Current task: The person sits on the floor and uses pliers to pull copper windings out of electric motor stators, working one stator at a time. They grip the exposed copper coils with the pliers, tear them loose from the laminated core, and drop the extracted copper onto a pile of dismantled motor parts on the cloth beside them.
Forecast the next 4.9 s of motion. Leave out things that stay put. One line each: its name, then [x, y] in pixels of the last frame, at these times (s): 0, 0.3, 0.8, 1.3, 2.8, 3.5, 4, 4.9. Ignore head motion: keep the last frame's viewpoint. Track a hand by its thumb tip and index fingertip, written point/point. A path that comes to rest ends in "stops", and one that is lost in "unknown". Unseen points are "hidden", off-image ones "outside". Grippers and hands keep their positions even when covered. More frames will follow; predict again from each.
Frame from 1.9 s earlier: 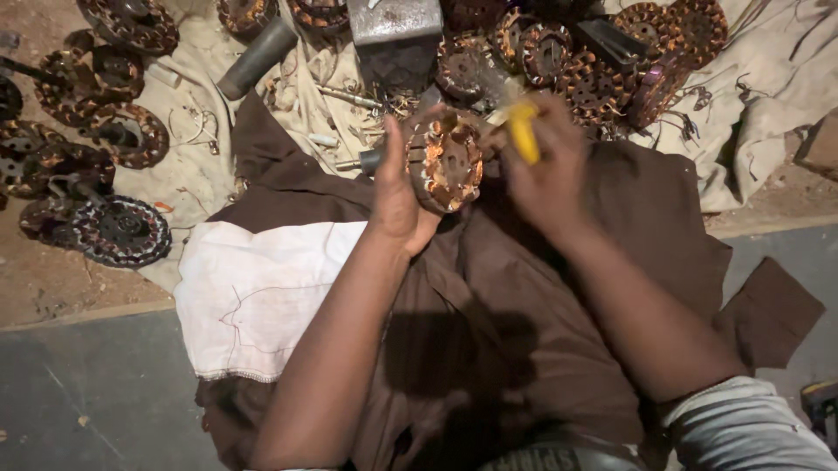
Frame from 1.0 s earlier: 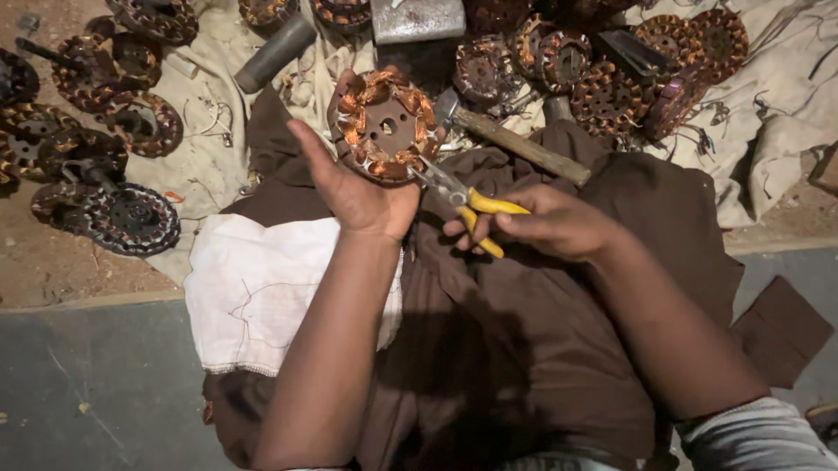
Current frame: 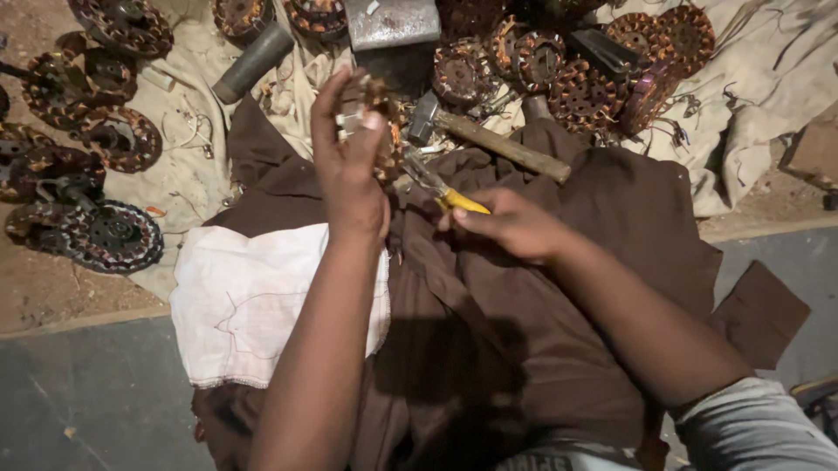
yellow-handled pliers: [443, 194] [458, 181] [622, 85] [516, 114] [499, 141] [482, 140] [478, 143] [532, 135]
brown stator with copper coils: [371, 127] [388, 117] [564, 125] [709, 132] stops
grey stator with copper coils and white tabs: hidden hidden hidden hidden [397, 126] [412, 149] stops
left hand: [370, 119]/[339, 76] [342, 104]/[343, 67] [390, 106]/[395, 91] [468, 102]/[462, 95] [386, 153]/[352, 79] [362, 139]/[382, 99] [393, 142]/[382, 97] [356, 139]/[392, 88]
right hand: [453, 214]/[440, 223] [472, 189]/[461, 210] [603, 92]/[575, 93] [506, 142]/[490, 140] [500, 179]/[501, 149] [489, 181]/[495, 144] [499, 180]/[498, 147] [520, 153]/[499, 150]

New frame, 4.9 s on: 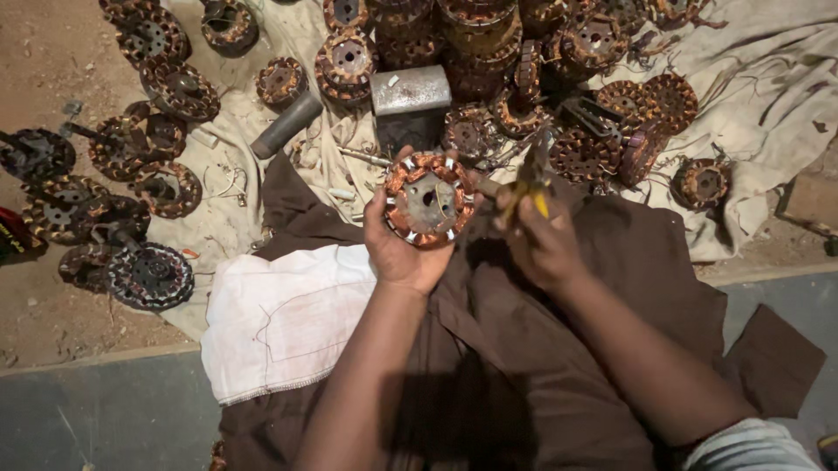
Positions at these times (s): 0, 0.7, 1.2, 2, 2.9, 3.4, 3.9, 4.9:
yellow-handled pliers: [534, 186] [495, 191] [506, 175] [487, 194] [505, 220] [505, 216] [534, 156] [468, 214]
grey stator with copper coils and white tabs: [428, 199] [412, 187] [407, 179] [426, 204] [437, 207] [415, 192] stops
left hand: [376, 189]/[408, 146] [368, 186]/[388, 131] [411, 212]/[370, 139] [374, 185]/[407, 149] [397, 198]/[431, 150] [362, 185]/[393, 143] [330, 195]/[382, 141] [360, 181]/[385, 144]
right hand: [524, 202]/[505, 198] [496, 222]/[497, 196] [504, 207]/[490, 193] [489, 225]/[499, 197] [509, 234]/[488, 239] [499, 238]/[500, 237] [530, 195]/[520, 181] [478, 244]/[482, 217]

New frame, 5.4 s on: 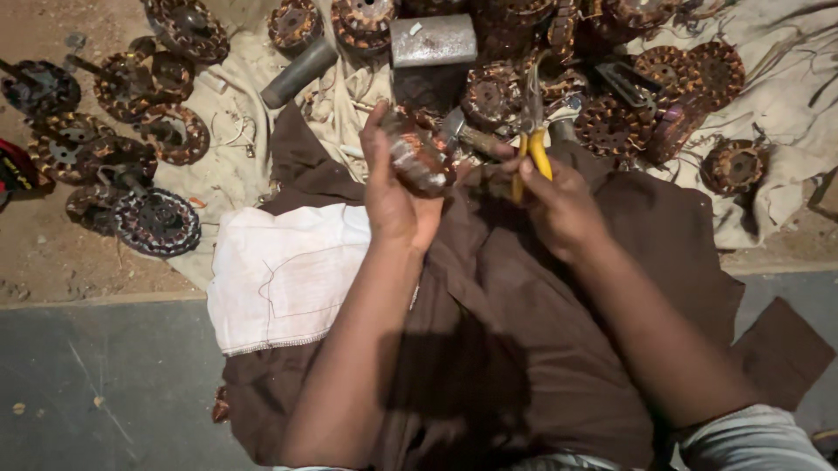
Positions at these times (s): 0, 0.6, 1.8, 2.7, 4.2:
yellow-handled pliers: [533, 133] [545, 137] [503, 153] [505, 171] [586, 138]
grey stator with copper coils and white tabs: [416, 152] [479, 175] [438, 164] [444, 167] [436, 163]
left hand: [381, 137]/[385, 107] [399, 141]/[430, 141] [382, 150]/[422, 107] [405, 147]/[433, 112] [387, 148]/[423, 111]
right hand: [521, 165]/[500, 160] [510, 192]/[525, 184] [508, 190]/[514, 160] [499, 194]/[509, 180] [575, 164]/[552, 167]

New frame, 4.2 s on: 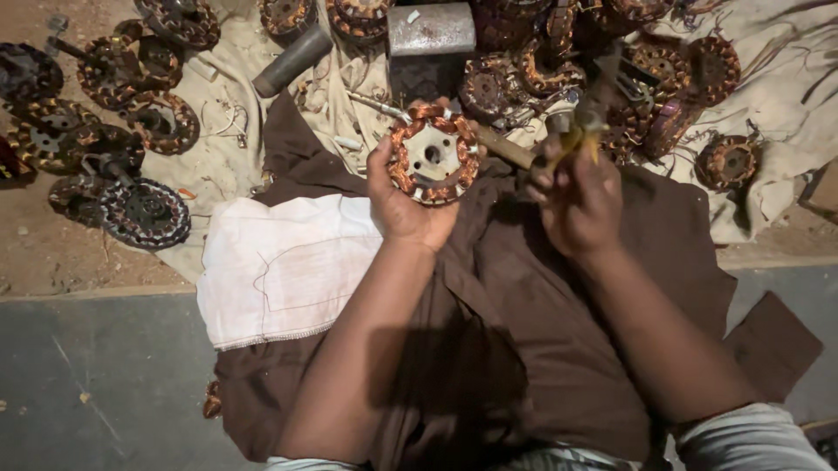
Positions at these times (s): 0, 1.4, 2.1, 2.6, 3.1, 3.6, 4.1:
yellow-handled pliers: [585, 131] [520, 151] [544, 128] [497, 150] [501, 156] [494, 152] [480, 159]
grey stator with copper coils and white tabs: [433, 154] [451, 158] [461, 141] [427, 154] [431, 153] [418, 152] [423, 144]
left hand: [384, 139]/[421, 102] [380, 129]/[444, 91] [427, 173]/[433, 89] [382, 137]/[411, 95] [407, 146]/[412, 100] [416, 144]/[395, 100] [458, 154]/[404, 103]
right hand: [574, 157]/[550, 160] [514, 181]/[513, 164] [530, 166]/[525, 147] [502, 191]/[508, 156] [498, 187]/[514, 161] [516, 191]/[517, 160] [486, 196]/[496, 165]

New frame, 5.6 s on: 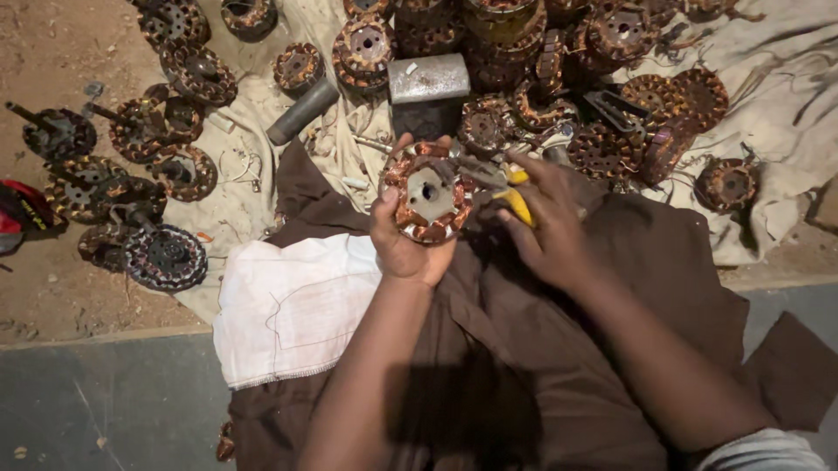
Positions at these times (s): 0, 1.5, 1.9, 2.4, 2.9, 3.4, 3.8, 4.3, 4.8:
yellow-handled pliers: [504, 184] [491, 221] [494, 219] [501, 216] [507, 227] [499, 178] [494, 182] [543, 177] [639, 142]
grey stator with copper coils and white tabs: [428, 192] [426, 190] [427, 193] [439, 200] [431, 194] [440, 196] [444, 198] [445, 194] [433, 219]
left hand: [387, 191]/[409, 135] [377, 177]/[416, 128] [384, 181]/[421, 131] [404, 190]/[444, 138] [384, 179]/[425, 135] [401, 177]/[431, 140] [410, 175]/[431, 143] [421, 169]/[431, 149] [449, 189]/[435, 180]
right hand: [506, 219]/[510, 195] [514, 248]/[491, 248] [516, 240]/[499, 256] [502, 235]/[495, 243] [496, 245]/[506, 238] [504, 215]/[510, 180] [506, 216]/[507, 189] [533, 196]/[521, 201] [644, 145]/[620, 138]

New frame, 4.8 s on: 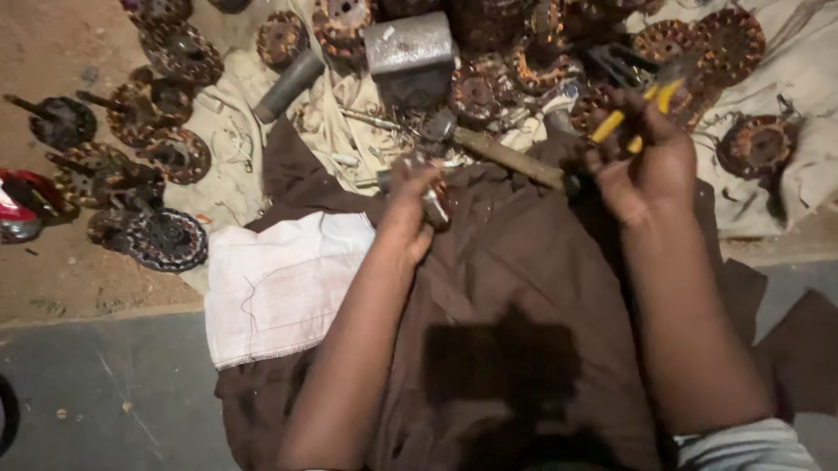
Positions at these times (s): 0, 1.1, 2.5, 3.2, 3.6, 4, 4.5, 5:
yellow-handled pliers: [651, 102] [673, 80] [482, 173] [460, 191] [461, 201] [503, 189] [502, 144] [494, 150]
rusty stator with dark copper coils: [482, 92] [477, 92] [380, 178] [387, 167] [400, 168] [415, 166] [415, 170] [417, 174]
left hand: [441, 162]/[430, 153] [472, 98]/[437, 106] [310, 177]/[359, 130] [306, 181]/[361, 120] [311, 191]/[383, 119] [405, 179]/[399, 104] [372, 161]/[397, 107] [380, 152]/[411, 108]
right hand: [657, 105]/[629, 98] [641, 118]/[629, 105] [492, 212]/[487, 189] [482, 231]/[471, 193] [471, 240]/[477, 207] [502, 212]/[490, 212] [520, 190]/[515, 152] [523, 186]/[515, 159]

